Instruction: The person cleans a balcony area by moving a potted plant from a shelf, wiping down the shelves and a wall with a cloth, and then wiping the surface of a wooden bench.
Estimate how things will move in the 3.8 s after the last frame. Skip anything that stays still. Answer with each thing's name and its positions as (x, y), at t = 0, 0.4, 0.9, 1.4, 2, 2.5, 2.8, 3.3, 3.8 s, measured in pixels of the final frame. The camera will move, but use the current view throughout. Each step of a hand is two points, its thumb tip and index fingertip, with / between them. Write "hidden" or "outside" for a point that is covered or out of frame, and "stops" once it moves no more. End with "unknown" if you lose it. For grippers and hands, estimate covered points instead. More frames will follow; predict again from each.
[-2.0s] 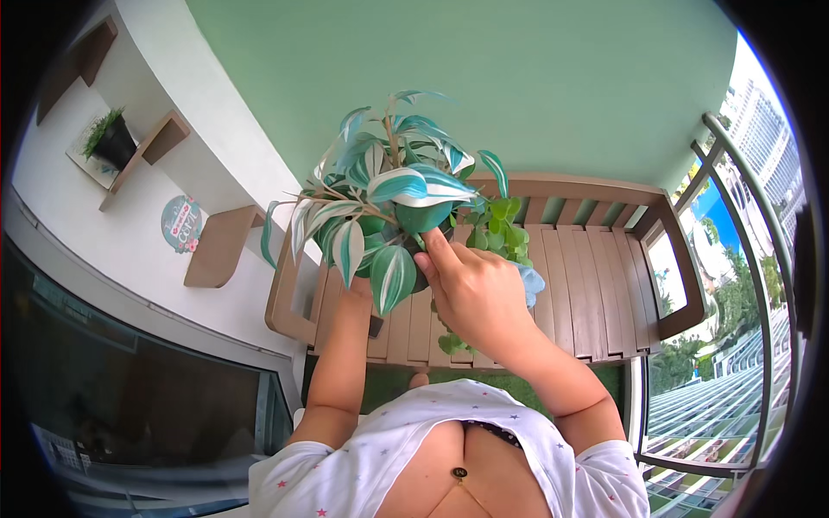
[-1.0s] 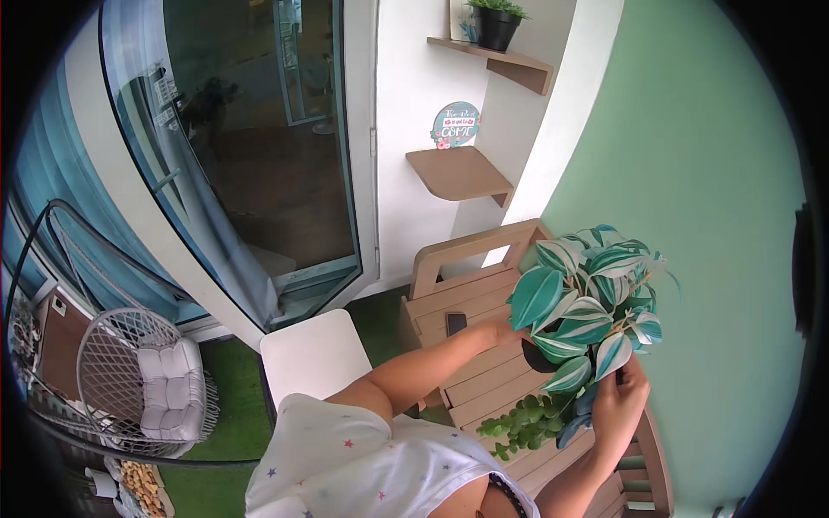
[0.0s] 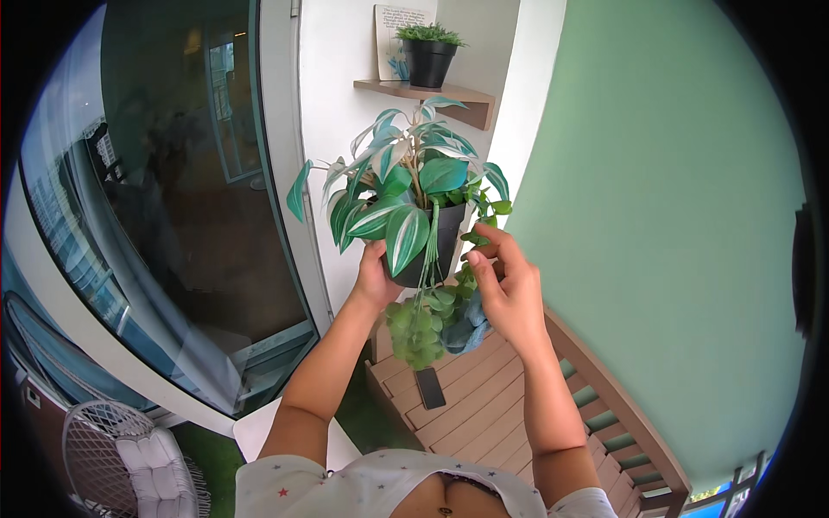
potted plant with striped leaves and trailing vines: (421, 218) (459, 110) outside outside outside outside outside (352, 7) hidden
blue cleaning cloth: (466, 326) (508, 239) (476, 35) outside outside outside outside (402, 85) hidden
left hand: (379, 235)/(410, 218) (413, 113)/(460, 113) outside outside outside outside outside (318, 1)/outside (388, 50)/(392, 35)
right hand: (466, 261)/(479, 228) (466, 174)/(523, 97) outside unknown

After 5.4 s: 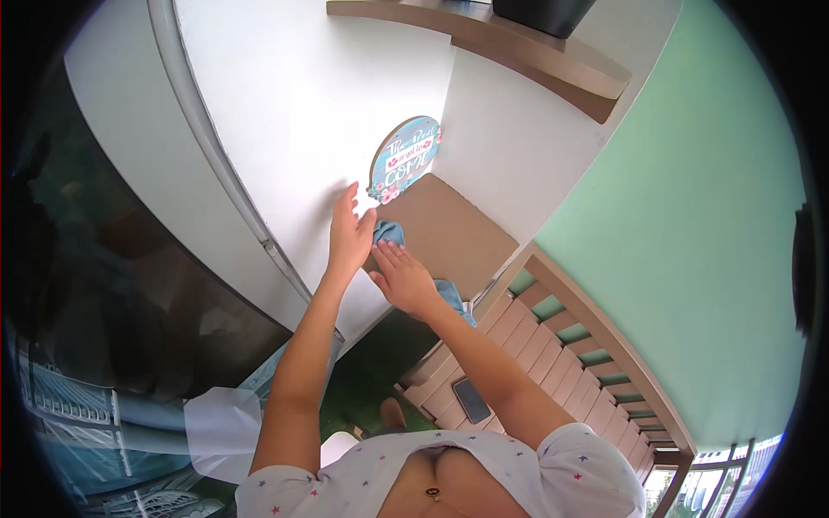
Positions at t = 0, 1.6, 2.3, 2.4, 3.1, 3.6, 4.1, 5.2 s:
blue cleaning cloth: (392, 238) hidden (427, 202) (400, 235) (446, 204) (480, 231) (407, 259) (393, 269)
left hand: (371, 215)/(358, 190) (299, 144)/(298, 114) unknown

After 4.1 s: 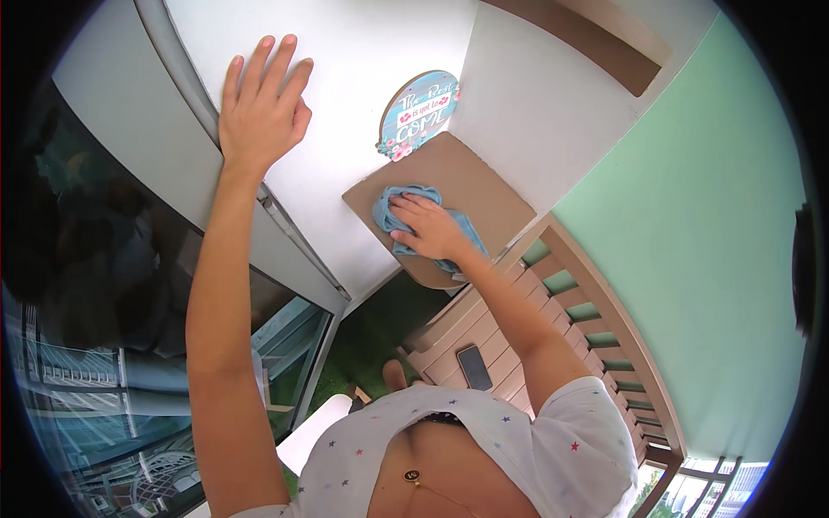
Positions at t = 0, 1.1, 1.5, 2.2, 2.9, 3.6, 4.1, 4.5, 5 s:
blue cleaning cloth: (414, 220) (400, 230) (407, 210) (360, 67) (395, 24) (318, 38) (328, 27) (369, 8) (478, 64)
left hand: (289, 96)/(304, 64) (293, 95)/(308, 67) (316, 98)/(316, 61) (335, 117)/(326, 64) (326, 119)/(314, 65) (314, 115)/(299, 69) (315, 107)/(301, 69) (313, 107)/(302, 74) (314, 97)/(308, 71)
right hand: (394, 237)/(392, 209) (382, 245)/(376, 223) (390, 196)/(400, 178) (331, 75)/(384, 52) (381, 17)/(424, 1) (291, 76)/(306, 30) (302, 50)/(328, 9) (340, 16)/outside (473, 71)/(478, 57)

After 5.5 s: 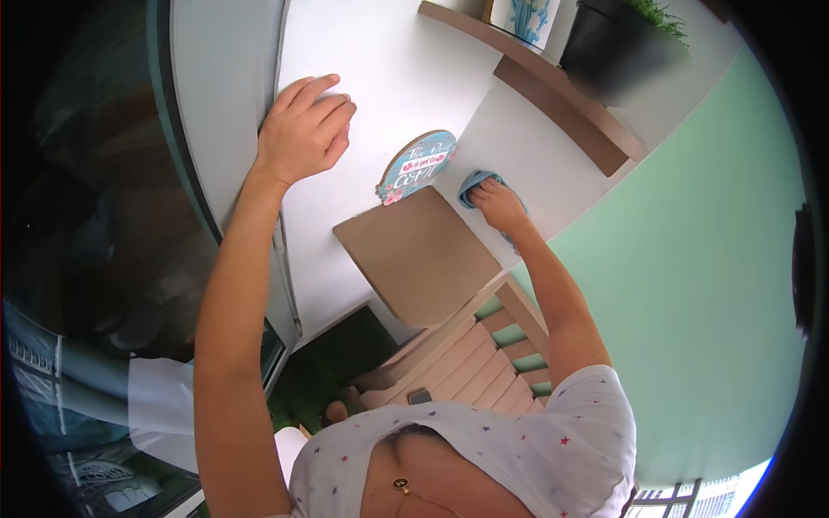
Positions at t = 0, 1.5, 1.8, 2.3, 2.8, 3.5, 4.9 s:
blue cleaning cloth: (479, 190) (527, 180) (538, 167) (526, 144) (511, 132) (639, 171) (629, 161)
left hand: (338, 120)/(350, 106) (335, 118)/(352, 111) (335, 115)/(354, 106) (326, 119)/(344, 105) (320, 117)/(337, 102) (321, 114)/(336, 100) (317, 113)/(329, 102)
right hand: (483, 205)/(473, 196) (520, 182)/(528, 163) (530, 169)/(536, 148) (512, 152)/(512, 129) (499, 152)/(496, 129) (627, 177)/(638, 156) (623, 157)/(633, 147)

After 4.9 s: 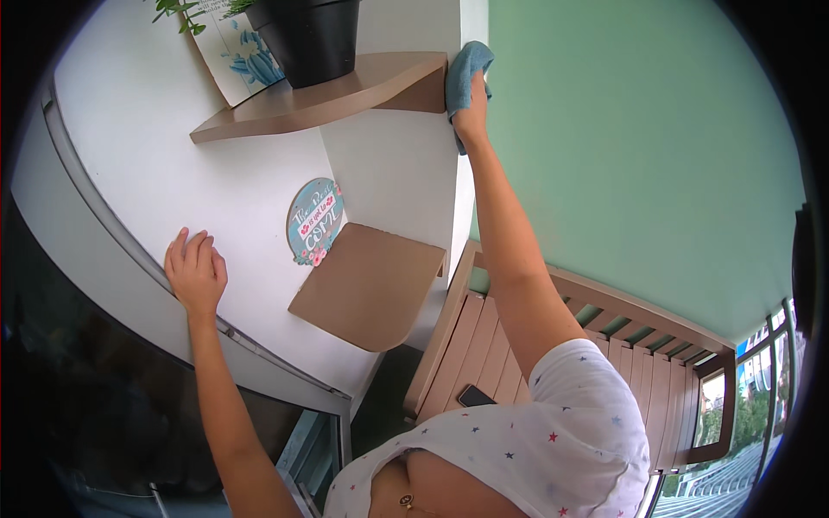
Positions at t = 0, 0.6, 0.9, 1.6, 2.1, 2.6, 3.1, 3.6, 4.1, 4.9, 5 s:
blue cleaning cloth: (466, 78) (442, 150) (454, 235) (357, 356) (463, 172) (463, 253) (420, 352) (450, 303) (461, 298) (513, 270) (488, 257)
left hand: (206, 250)/(207, 238) (208, 248)/(209, 234) (217, 244)/(217, 231) (201, 249)/(203, 237) (457, 177)/(466, 142) (450, 160)/(459, 146) (449, 158)/(460, 149) (454, 159)/(467, 151) (445, 161)/(455, 151) (459, 158)/(465, 147) (463, 157)/(469, 147)
right hand: (453, 81)/(464, 62) (428, 136)/(452, 123) (450, 231)/(460, 219) (366, 359)/(354, 348) (454, 165)/(442, 171) (466, 236)/(463, 238) (415, 371)/(420, 357) (441, 314)/(448, 308) (466, 297)/(468, 289) (494, 268)/(500, 260) (475, 262)/(480, 253)

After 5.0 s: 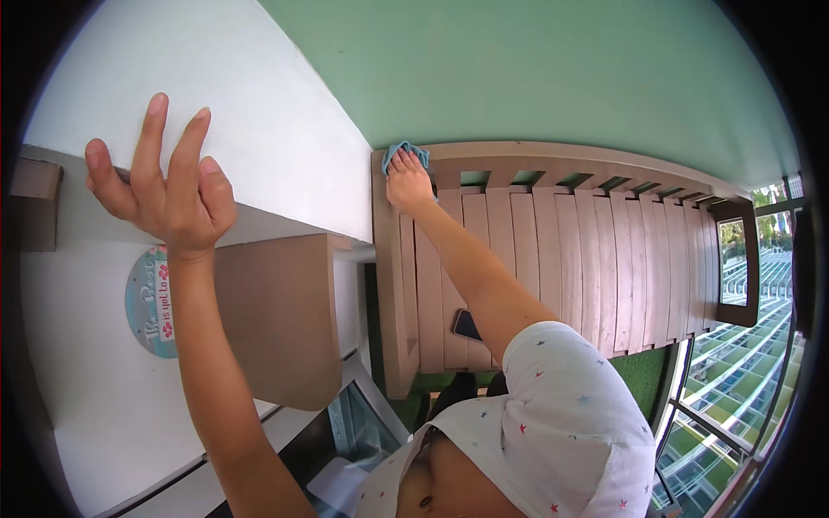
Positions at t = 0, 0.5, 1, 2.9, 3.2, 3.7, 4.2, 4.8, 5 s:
blue cleaning cloth: (405, 159) (515, 155) (340, 64) outside (254, 137) (372, 144) (575, 165) (705, 236) (708, 274)
left hand: (197, 155)/(204, 112) (198, 156)/(212, 113) (196, 183)/(197, 141) (207, 166)/(162, 155) (204, 194)/(133, 164) (191, 159)/(143, 136) unknown
right hand: (391, 175)/(393, 158) (520, 138)/(524, 137) (336, 67)/(330, 45) unknown

